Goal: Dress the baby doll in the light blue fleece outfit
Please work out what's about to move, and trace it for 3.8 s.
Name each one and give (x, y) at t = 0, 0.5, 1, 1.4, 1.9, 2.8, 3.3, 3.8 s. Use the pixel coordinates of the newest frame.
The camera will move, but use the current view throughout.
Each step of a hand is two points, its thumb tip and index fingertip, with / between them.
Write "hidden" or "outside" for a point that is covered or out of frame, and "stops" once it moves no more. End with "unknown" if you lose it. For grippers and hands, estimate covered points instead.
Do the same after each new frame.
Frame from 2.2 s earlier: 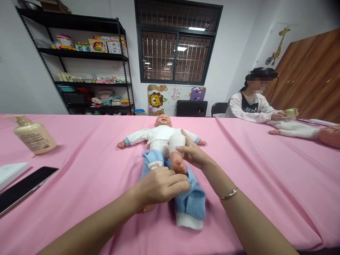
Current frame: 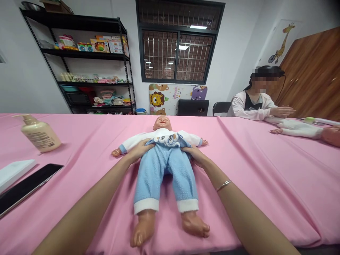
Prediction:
baby doll in white top: (165, 152) (166, 146) (169, 148) (169, 153) (170, 152) (170, 152) (170, 149) (171, 149)
light blue fleece overalls: (166, 166) (168, 158) (172, 162) (173, 172) (174, 172) (173, 168) stops
left hand: (157, 143)/(159, 141) (153, 143)/(156, 141) (152, 147)/(151, 146) (153, 148)/(156, 144) (142, 141)/(144, 140) (155, 148)/(153, 145) (153, 156)/(156, 154) (154, 152)/(153, 151)

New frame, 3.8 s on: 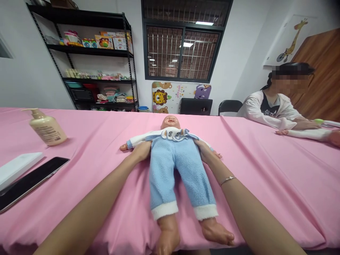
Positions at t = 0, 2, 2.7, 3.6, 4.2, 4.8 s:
light blue fleece overalls: (175, 163) (176, 168) (174, 170) (179, 170) (177, 168) (173, 169)
left hand: (156, 149)/(156, 148) (161, 140)/(157, 137) (129, 133)/(127, 132) (153, 139)/(157, 137) (165, 132)/(167, 132) (154, 131)/(156, 132)

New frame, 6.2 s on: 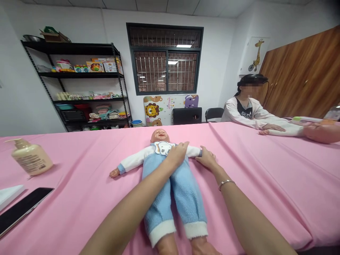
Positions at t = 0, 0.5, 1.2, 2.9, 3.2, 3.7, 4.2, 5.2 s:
left hand: (183, 152)/(188, 144) (186, 147)/(189, 139) (175, 150)/(174, 149) (178, 143)/(178, 134) (161, 148)/(156, 151) (154, 152)/(149, 159) (150, 152)/(149, 153) (153, 156)/(151, 155)
right hand: (197, 157)/(200, 148) (198, 142)/(212, 135) (179, 147)/(180, 151) unknown

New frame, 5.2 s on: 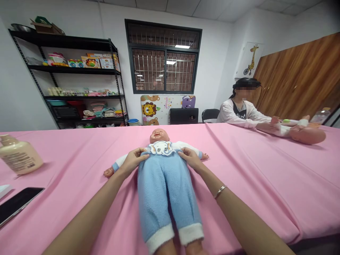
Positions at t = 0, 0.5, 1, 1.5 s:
light blue fleece overalls: (166, 185) (164, 183) (165, 181) (163, 178)
left hand: (150, 156)/(147, 155) (141, 167)/(145, 165) (139, 161)/(142, 159) (139, 159)/(141, 158)
right hand: (178, 152)/(180, 155) (180, 157)/(181, 157) (179, 153)/(181, 150) (142, 242)/(149, 235)

